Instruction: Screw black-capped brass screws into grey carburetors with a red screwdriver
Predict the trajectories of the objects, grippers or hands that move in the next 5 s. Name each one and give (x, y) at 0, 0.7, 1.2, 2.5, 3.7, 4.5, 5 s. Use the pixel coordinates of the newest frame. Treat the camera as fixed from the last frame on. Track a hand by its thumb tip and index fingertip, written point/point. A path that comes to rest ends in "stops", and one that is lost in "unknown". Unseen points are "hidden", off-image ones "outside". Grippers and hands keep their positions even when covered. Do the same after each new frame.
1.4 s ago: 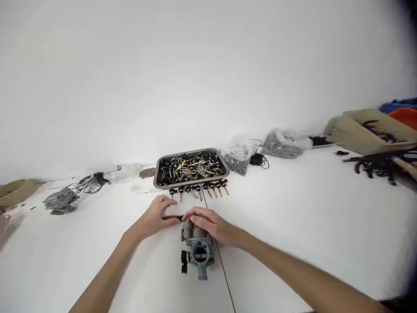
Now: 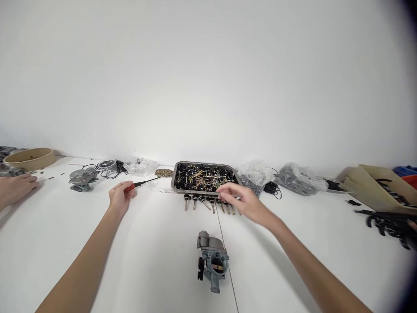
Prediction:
right hand: (220, 194)/(216, 194) (222, 169)/(219, 172) (221, 188)/(217, 187) (215, 190)/(212, 187) (217, 191)/(216, 188) (219, 186)/(220, 186) (220, 177)/(225, 177)

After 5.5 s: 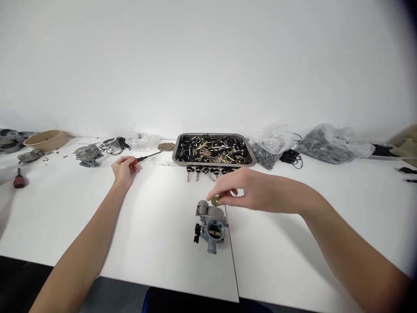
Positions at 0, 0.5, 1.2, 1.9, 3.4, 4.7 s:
red-handled screwdriver: (140, 159) (141, 158) (142, 158) (142, 159) (138, 155) (168, 170)
small brass disc: (216, 201) (215, 214) (215, 228) hidden (217, 229) (216, 229)
left hand: (136, 159)/(131, 159) (137, 158)/(133, 159) (138, 159)/(133, 159) (138, 159)/(133, 159) (132, 154)/(128, 154) (165, 162)/(162, 164)
right hand: (220, 200)/(209, 204) (224, 209)/(228, 218) (223, 222)/(226, 234) (221, 224)/(232, 232) (220, 225)/(216, 222) (195, 191)/(199, 183)

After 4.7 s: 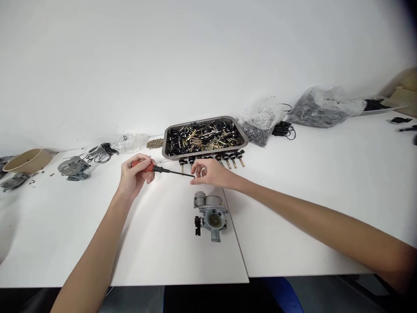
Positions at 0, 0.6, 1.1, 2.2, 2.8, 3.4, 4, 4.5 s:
red-handled screwdriver: (156, 169) (154, 167) (153, 166) (157, 163) (136, 110) (197, 168) (200, 170) (203, 174)
left hand: (151, 162)/(149, 163) (147, 160)/(145, 163) (146, 160)/(145, 162) (150, 156)/(146, 155) (147, 101)/(144, 97) (215, 170)/(212, 155) (219, 172)/(217, 158) (219, 176)/(220, 163)
right hand: (189, 185)/(193, 175) (193, 179)/(192, 178) (192, 173)/(192, 170) (192, 173)/(194, 167) (204, 158)/(194, 147) (234, 229)/(196, 219) (230, 229)/(197, 222) (232, 232)/(197, 221)

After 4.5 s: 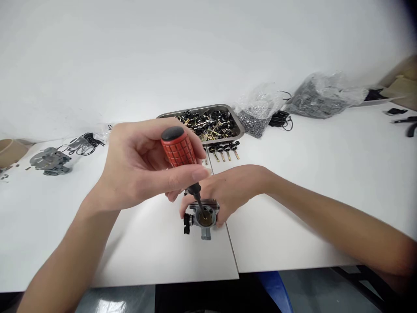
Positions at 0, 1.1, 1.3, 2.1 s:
red-handled screwdriver: (186, 170) (194, 175) hidden hidden
left hand: (207, 173)/(208, 156) (206, 166)/(237, 109) unknown

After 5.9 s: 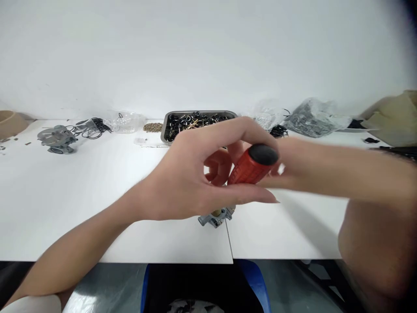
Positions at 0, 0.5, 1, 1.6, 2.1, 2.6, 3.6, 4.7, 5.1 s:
red-handled screwdriver: (248, 171) (247, 174) (243, 174) (268, 190) (263, 192) (147, 112) (150, 110) (200, 167) (200, 167)
grey carburetor: hidden (214, 210) (213, 212) (209, 219) (206, 224) (239, 200) hidden (369, 163) (369, 163)
grey carburetor: (57, 139) (57, 139) (57, 139) (57, 139) (57, 139) (57, 139) (57, 139) (57, 139) (45, 134)
left hand: (278, 203)/(277, 164) (273, 198)/(296, 163) (279, 208)/(298, 180) (273, 198)/(346, 196) (250, 189)/(335, 209) unknown

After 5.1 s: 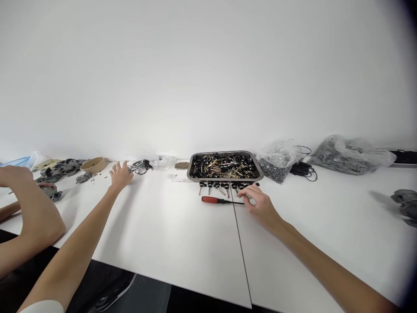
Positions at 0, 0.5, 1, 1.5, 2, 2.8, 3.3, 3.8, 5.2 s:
grey carburetor: (121, 172) (122, 175) (186, 199) (240, 244) (228, 240) stops
black-capped brass screw: (201, 188) (201, 188) (201, 188) (201, 188) (201, 188) (200, 187) (199, 191) (189, 217) (218, 241)
left hand: (136, 172)/(130, 163) (131, 176)/(126, 171) (184, 196)/(180, 188) (235, 246)/(237, 224) (220, 239)/(235, 219) (200, 191)/(203, 186) (193, 195)/(201, 187) (193, 212)/(188, 212) (218, 240)/(220, 254)
right hand: (245, 195)/(240, 198) (247, 194)/(241, 199) (248, 195)/(241, 199) (250, 193)/(243, 198) (250, 194)/(242, 199) (245, 195)/(239, 198) (240, 198)/(235, 201) (224, 211)/(216, 214) (224, 209)/(215, 221)

